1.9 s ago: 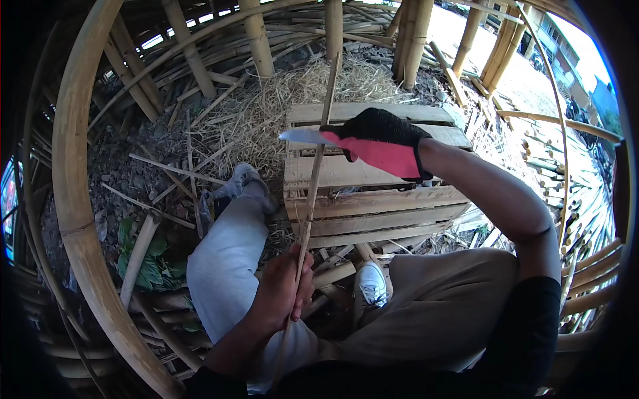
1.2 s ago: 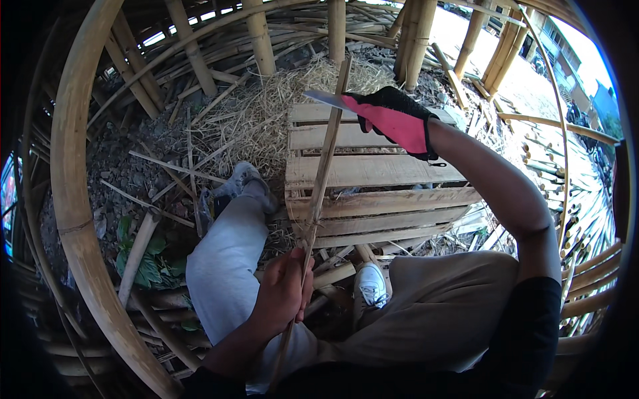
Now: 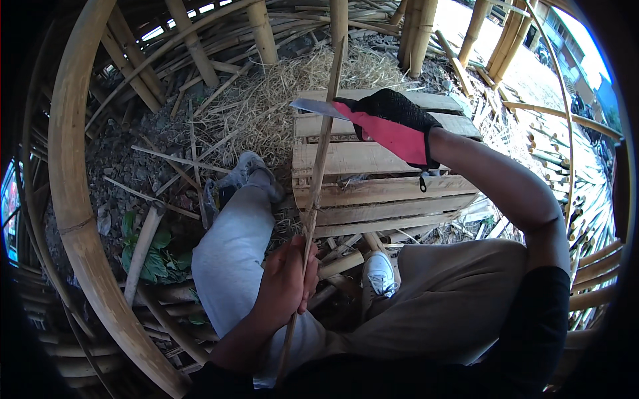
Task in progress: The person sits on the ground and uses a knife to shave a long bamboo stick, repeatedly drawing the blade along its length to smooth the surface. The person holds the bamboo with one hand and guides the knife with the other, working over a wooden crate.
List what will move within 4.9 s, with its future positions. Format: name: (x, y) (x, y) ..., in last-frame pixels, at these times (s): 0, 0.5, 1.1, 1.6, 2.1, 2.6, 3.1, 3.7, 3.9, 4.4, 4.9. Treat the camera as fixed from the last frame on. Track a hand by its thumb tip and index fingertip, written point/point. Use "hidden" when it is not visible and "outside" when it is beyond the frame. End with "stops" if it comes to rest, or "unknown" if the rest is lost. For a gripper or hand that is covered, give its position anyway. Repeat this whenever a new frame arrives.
long thin bamboo strip: (315, 198) (322, 201) (324, 206) (321, 210) (303, 206) (307, 201) (312, 205) (301, 205) stops
knife: (323, 109) (316, 155) (320, 187) (333, 185) (314, 184) (312, 177) (309, 181) (297, 201) (299, 178) (309, 148) (309, 176)
left hand: (297, 238)/(314, 263) (302, 237)/(317, 263) (305, 237)/(323, 260) (304, 227)/(317, 244) (287, 227)/(300, 248) (290, 226)/(303, 250) (295, 235)/(308, 259) (288, 231)/(301, 256) stops
right hand: (351, 118)/(368, 137) (341, 148)/(357, 169) (339, 192)/(363, 176) (352, 187)/(365, 177) (327, 187)/(358, 189) (318, 175)/(349, 178) (319, 174)/(345, 177) (308, 186)/(332, 186) (310, 175)/(331, 174) (318, 138)/(341, 140) (311, 156)/(336, 159)

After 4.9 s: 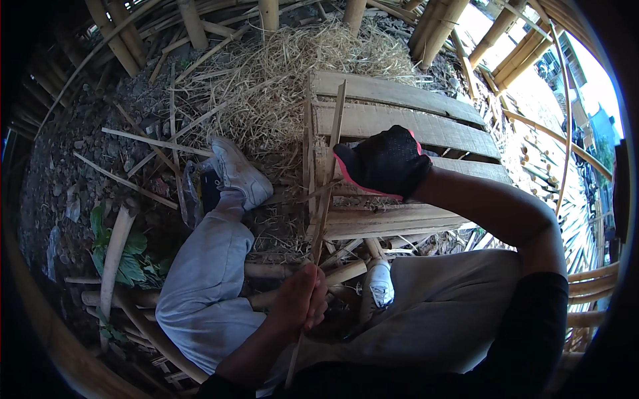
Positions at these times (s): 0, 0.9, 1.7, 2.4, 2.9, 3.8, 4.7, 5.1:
knife: (327, 187) (334, 149) (332, 119) (328, 101) (323, 143) (308, 213) (324, 136) (323, 129)
right hand: (335, 163)/(361, 167) (349, 138)/(371, 140) (349, 109)/(360, 106) (342, 90)/(371, 106) (335, 127)/(362, 129) (328, 214)/(368, 201) (339, 140)/(382, 141) (342, 133)/(376, 125)

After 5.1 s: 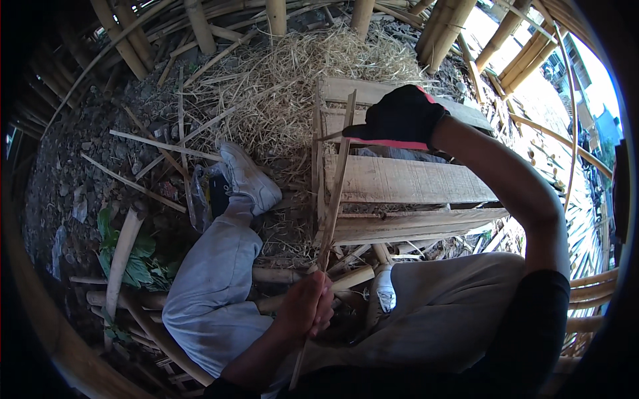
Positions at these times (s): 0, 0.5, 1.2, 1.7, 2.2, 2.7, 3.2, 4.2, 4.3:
knife: (337, 135) (342, 175) (413, 60) (332, 193) (331, 225) (351, 133) (346, 141) (386, 109) (384, 114)
left hand: (318, 269)/(327, 294) (320, 270)/(328, 293) (319, 264)/(328, 289) (310, 272)/(321, 295) (331, 279)/(337, 297) (331, 278)/(338, 296) (330, 278)/(338, 295) (324, 275)/(334, 287) (324, 275)/(334, 287)
right hand: (356, 139)/(390, 131) (360, 178)/(384, 159) (414, 63)/(439, 68) (353, 199)/(386, 185) (348, 217)/(384, 210) (373, 148)/(375, 145) (366, 143)/(388, 142) (397, 122)/(403, 122) (393, 133)/(394, 129)

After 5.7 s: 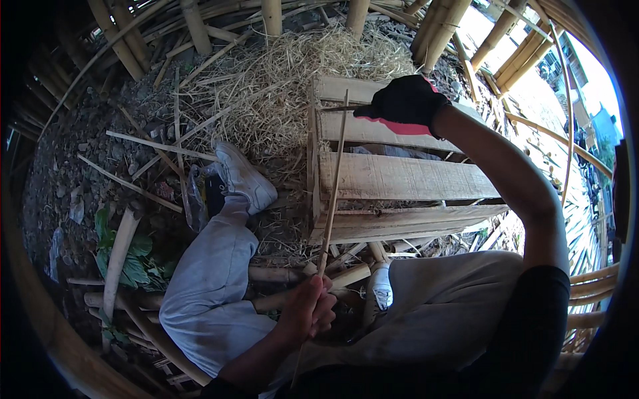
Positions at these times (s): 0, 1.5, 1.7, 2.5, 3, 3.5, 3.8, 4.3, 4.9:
knife: (344, 109) (336, 186) (337, 194) (338, 159) (341, 197) (334, 221) (331, 211) (340, 179) (342, 150)
left hand: (315, 273)/(324, 295) (330, 277)/(333, 292) stops
right hand: (359, 126)/(386, 123) (355, 193)/(389, 182) (356, 196)/(387, 181) (360, 165)/(394, 162) (355, 203)/(388, 193) (347, 239)/(384, 218) (348, 224)/(388, 210) (357, 183)/(390, 176) (358, 161)/(391, 160)

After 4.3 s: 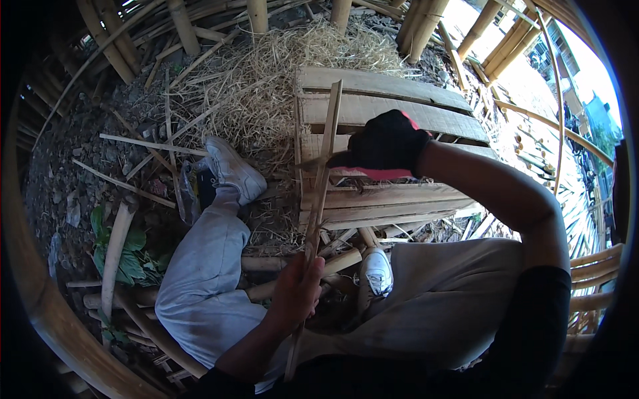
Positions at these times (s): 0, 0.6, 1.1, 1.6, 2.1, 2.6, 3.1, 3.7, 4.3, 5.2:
long thin bamboo strip: (315, 219) (316, 214) (315, 213) (317, 212) (305, 208) (307, 210) (313, 211) (314, 208) stops
knife: (321, 161) (323, 135) (302, 200) (326, 165) (307, 193) (311, 163) (311, 195) (313, 142) (316, 156) (361, 76)
left hand: (320, 259)/(318, 273) (318, 258)/(320, 272) (300, 253)/(313, 278) (303, 249)/(314, 276) (293, 247)/(307, 273) (294, 246)/(309, 272) (299, 250)/(311, 277) stops
right hand: (337, 163)/(371, 157) (338, 143)/(372, 142) (319, 183)/(353, 173) (333, 158)/(359, 150) (328, 190)/(361, 170) (329, 174)/(355, 157) (327, 183)/(357, 165) (325, 152)/(364, 144) (332, 151)/(356, 134) (361, 78)/(390, 79)

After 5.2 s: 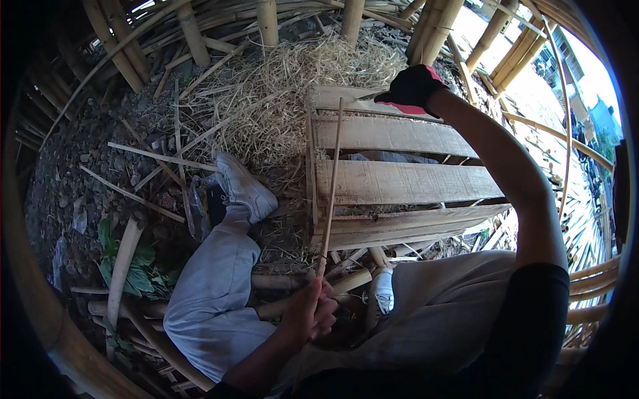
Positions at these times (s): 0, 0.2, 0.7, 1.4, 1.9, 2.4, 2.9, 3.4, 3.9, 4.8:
knife: (372, 97) (369, 97) hidden hidden (313, 212) (313, 211) (313, 204) (321, 170) (315, 231) (314, 219)
right hand: (373, 99)/(402, 100) (375, 103)/(400, 111) (365, 126)/(370, 123) (364, 106)/(371, 106) (334, 218)/(362, 204) (334, 221)/(354, 206) (336, 206)/(362, 198) (333, 185)/(360, 179) (337, 219)/(363, 208) (332, 226)/(356, 210)

